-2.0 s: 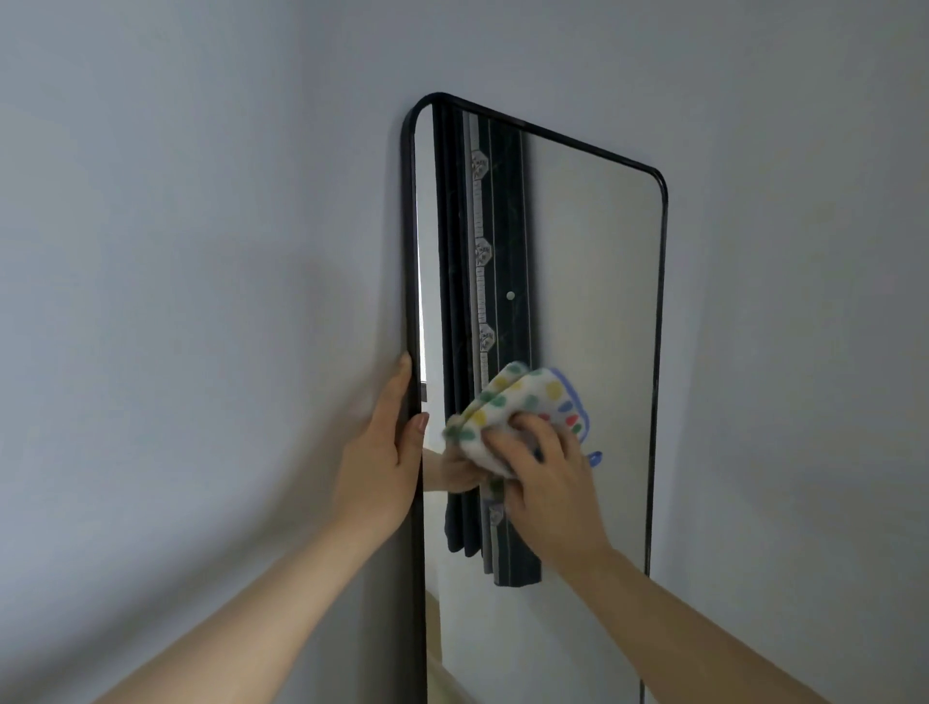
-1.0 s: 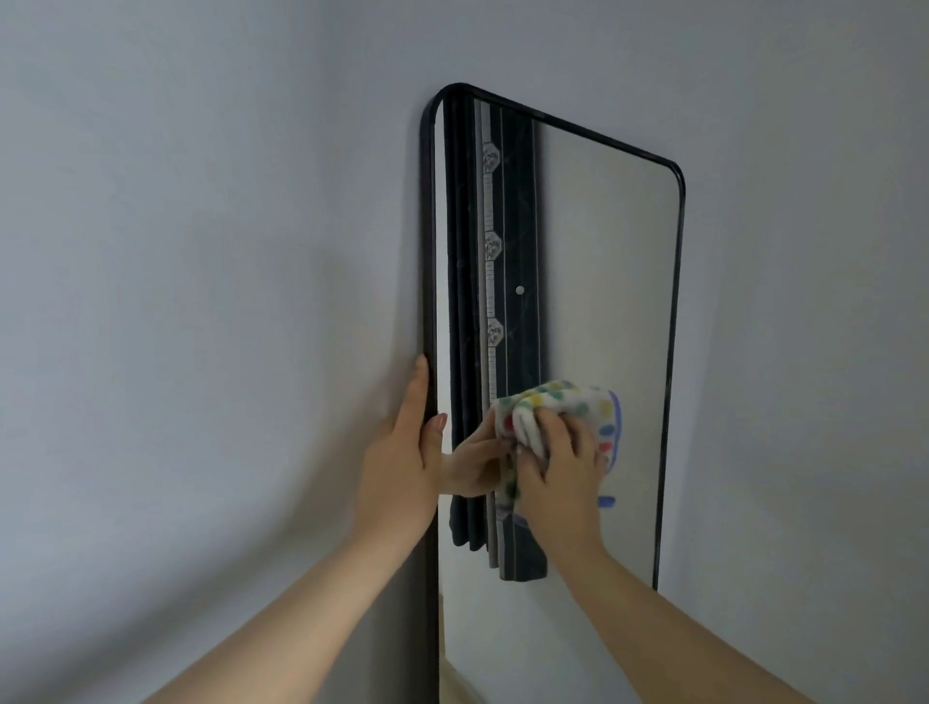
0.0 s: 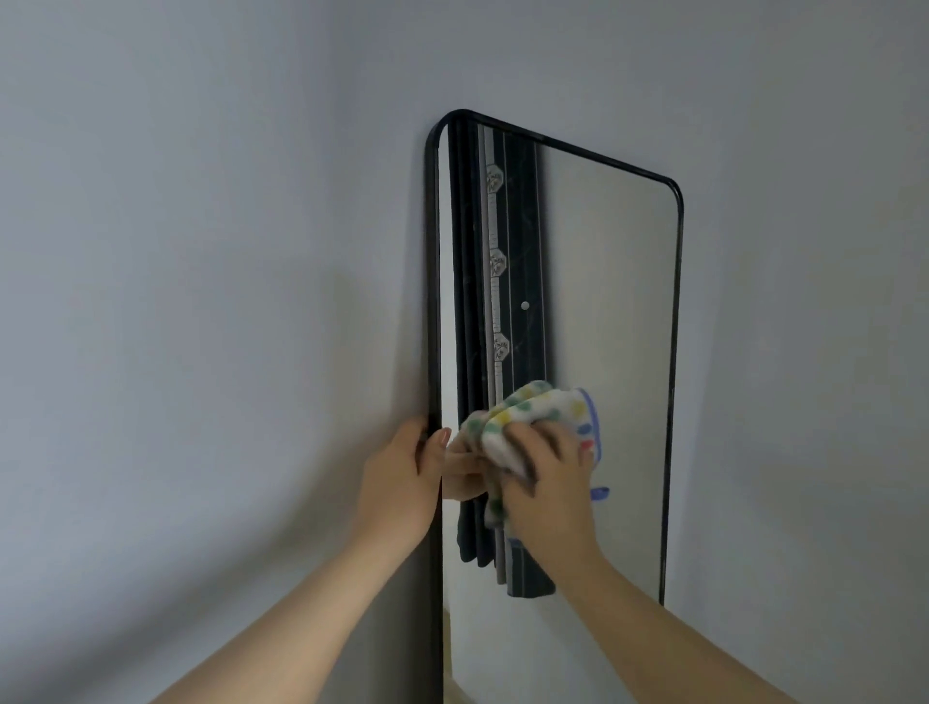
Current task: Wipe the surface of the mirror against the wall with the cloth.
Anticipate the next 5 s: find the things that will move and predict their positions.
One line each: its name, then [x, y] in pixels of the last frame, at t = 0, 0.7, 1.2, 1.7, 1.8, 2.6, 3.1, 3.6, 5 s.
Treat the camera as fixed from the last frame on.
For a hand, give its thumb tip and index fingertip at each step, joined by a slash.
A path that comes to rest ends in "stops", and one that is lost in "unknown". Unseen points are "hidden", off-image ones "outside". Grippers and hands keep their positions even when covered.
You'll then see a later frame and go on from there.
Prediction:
white cloth with colorful dots: [544, 430] [535, 445] [520, 448] [574, 443] [544, 444] [515, 455] [539, 454] [539, 454] [659, 448]
left hand: [439, 423]/[440, 436] [437, 424]/[441, 431] [437, 424]/[441, 435] [435, 426]/[438, 438] [435, 426]/[437, 443] [437, 423]/[438, 444] [436, 425]/[435, 446] [436, 429]/[439, 436] [429, 425]/[431, 414]
right hand: [501, 458]/[498, 420] [496, 479]/[492, 435] [493, 498]/[490, 442] [532, 467]/[544, 414] [507, 475]/[509, 414] [463, 518]/[475, 449] [506, 507]/[511, 444] [506, 490]/[506, 445] [643, 417]/[620, 433]

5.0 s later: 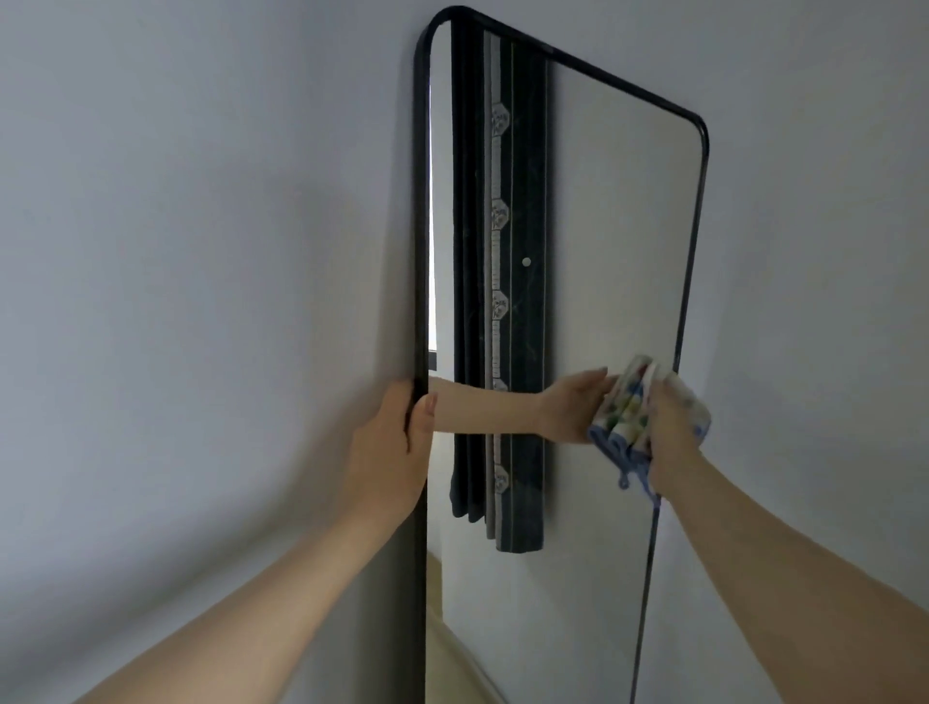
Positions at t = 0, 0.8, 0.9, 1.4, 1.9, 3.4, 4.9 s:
white cloth with colorful dots: [660, 414] [656, 413] [635, 413] [520, 407] [525, 408] [509, 446] [497, 490]
left hand: [414, 381]/[418, 370] [419, 383]/[423, 387] [418, 386]/[423, 391] [426, 399]/[425, 415] [427, 406]/[426, 418] [422, 433]/[426, 432] [422, 443]/[424, 437]
right hand: [646, 381]/[621, 398] [622, 391]/[638, 380] [598, 397]/[606, 379] [483, 431]/[483, 393] [481, 425]/[485, 392] [467, 490]/[461, 452] [461, 506]/[458, 467]

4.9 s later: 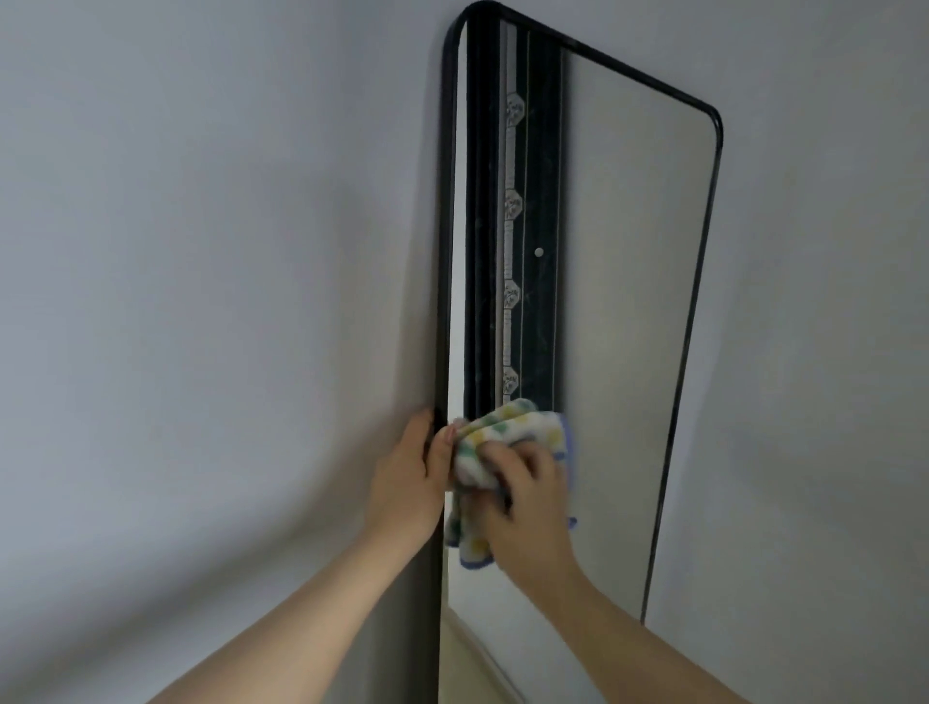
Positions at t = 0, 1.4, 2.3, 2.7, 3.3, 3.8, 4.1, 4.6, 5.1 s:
white cloth with colorful dots: [512, 463] [616, 458] [675, 407] [564, 443] [533, 412] [507, 485] [510, 462] [500, 489] [503, 503]
left hand: [442, 418]/[443, 414] [440, 414]/[442, 423] [446, 418]/[454, 440] [440, 418]/[445, 431] [444, 435]/[450, 449] [443, 459]/[449, 475] [445, 460]/[457, 469] [442, 460]/[458, 467] [447, 452]/[460, 474]
right hand: [479, 478]/[476, 441] [608, 448]/[622, 443] [658, 384]/[656, 391] [529, 463]/[522, 441] [496, 436]/[494, 407] [476, 507]/[470, 480] [476, 476]/[474, 443] [469, 507]/[460, 473] [473, 528]/[463, 494]

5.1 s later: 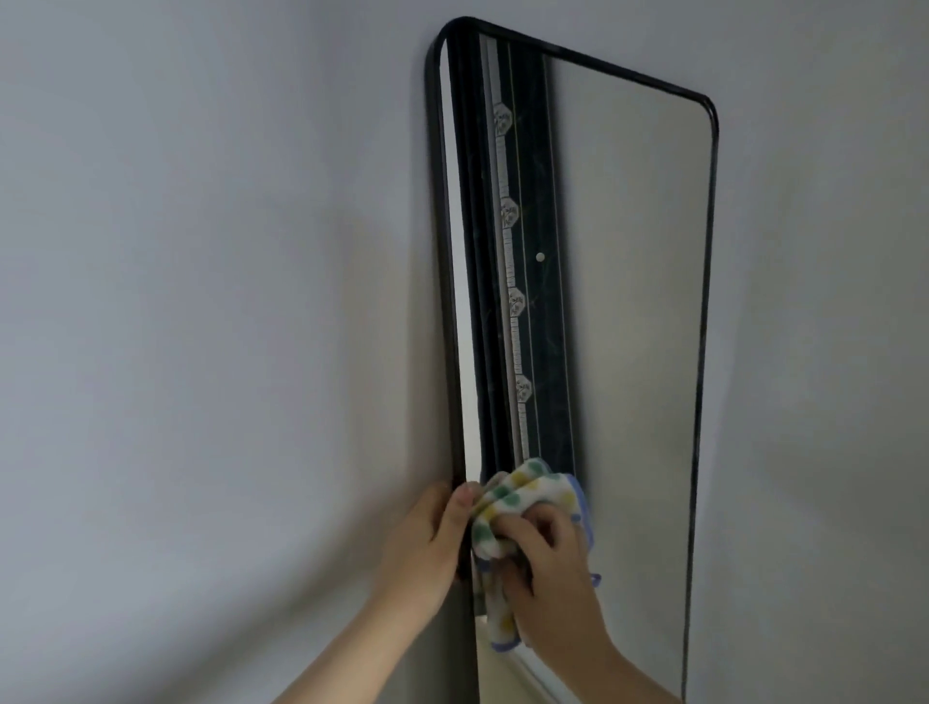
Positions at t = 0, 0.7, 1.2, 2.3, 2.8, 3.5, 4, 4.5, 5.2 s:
white cloth with colorful dots: [530, 524] [542, 527] [533, 536] [619, 513] [651, 542] [702, 414] [586, 504] [569, 493] [550, 515]
left hand: [467, 478]/[483, 497] [468, 505]/[473, 506] [464, 504]/[469, 517] [470, 505]/[471, 532] [474, 508]/[466, 531] [472, 510]/[460, 533] [465, 512]/[466, 536] [470, 509]/[475, 526] [467, 511]/[466, 536]
right hand: [501, 553]/[488, 518] [512, 540]/[508, 502] [502, 562]/[497, 526] [584, 515]/[599, 481] [648, 499]/[631, 521] [675, 392]/[674, 392] [546, 517]/[546, 495] [540, 501]/[539, 471] [521, 523]/[514, 498]

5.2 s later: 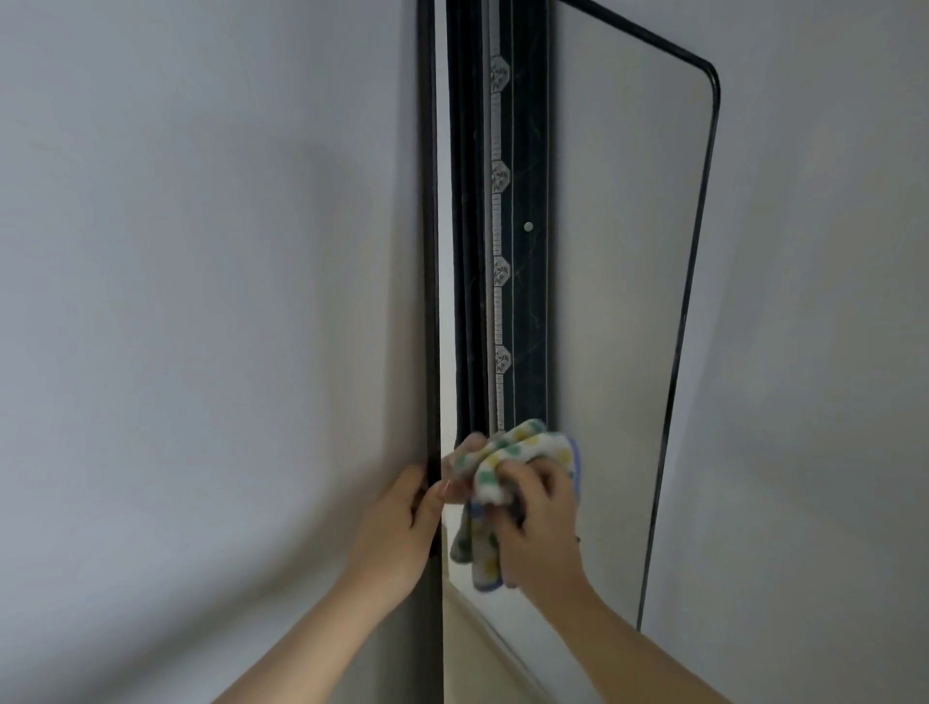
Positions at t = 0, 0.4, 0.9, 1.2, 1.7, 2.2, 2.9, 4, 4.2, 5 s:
white cloth with colorful dots: [524, 483] [526, 491] [511, 493] [505, 496] [505, 541] [510, 507] [560, 515] [573, 510] [519, 539] [609, 569]
left hand: [442, 476]/[439, 501] [442, 478]/[444, 499] [445, 491]/[447, 511] [443, 492]/[452, 501] [441, 488]/[442, 512] [448, 494]/[453, 509] [441, 492]/[443, 512] [443, 494]/[443, 522] stops
right hand: [496, 490]/[490, 466] [494, 502]/[488, 473] [476, 513]/[472, 487] [470, 512]/[470, 482] [470, 563]/[463, 536] [474, 526]/[473, 500] [533, 516]/[539, 489] [556, 509]/[581, 480] [485, 556]/[498, 518] [606, 518]/[595, 541]

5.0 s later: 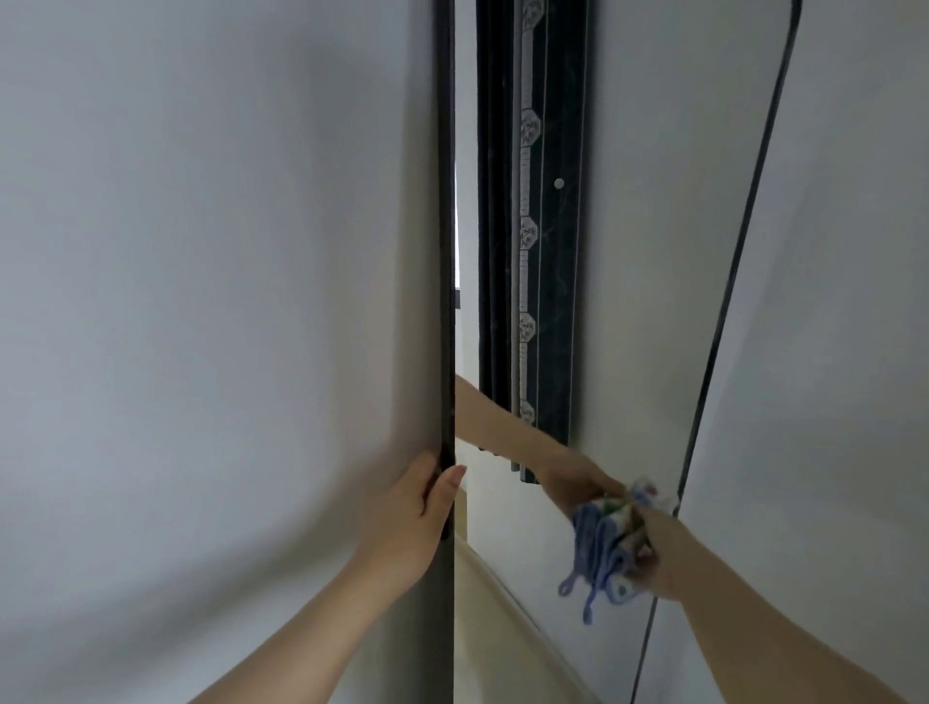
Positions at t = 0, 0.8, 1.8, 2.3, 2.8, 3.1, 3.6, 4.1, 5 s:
white cloth with colorful dots: [627, 541] [689, 417] [514, 523] [511, 502] [525, 483] [535, 496] [573, 505] [517, 530] [511, 526]
left hand: [459, 456]/[448, 488] [452, 462]/[445, 497] [455, 459]/[457, 482] [453, 461]/[453, 479] [462, 491]/[464, 500] [465, 486]/[464, 504] [454, 485]/[450, 516] stops
right hand: [627, 490]/[614, 513] [677, 383]/[669, 388] [474, 559]/[473, 518] [474, 519]/[471, 483] [486, 501]/[489, 470] [499, 510]/[503, 478] [556, 494]/[572, 470] [483, 544]/[492, 514] [471, 551]/[478, 514]

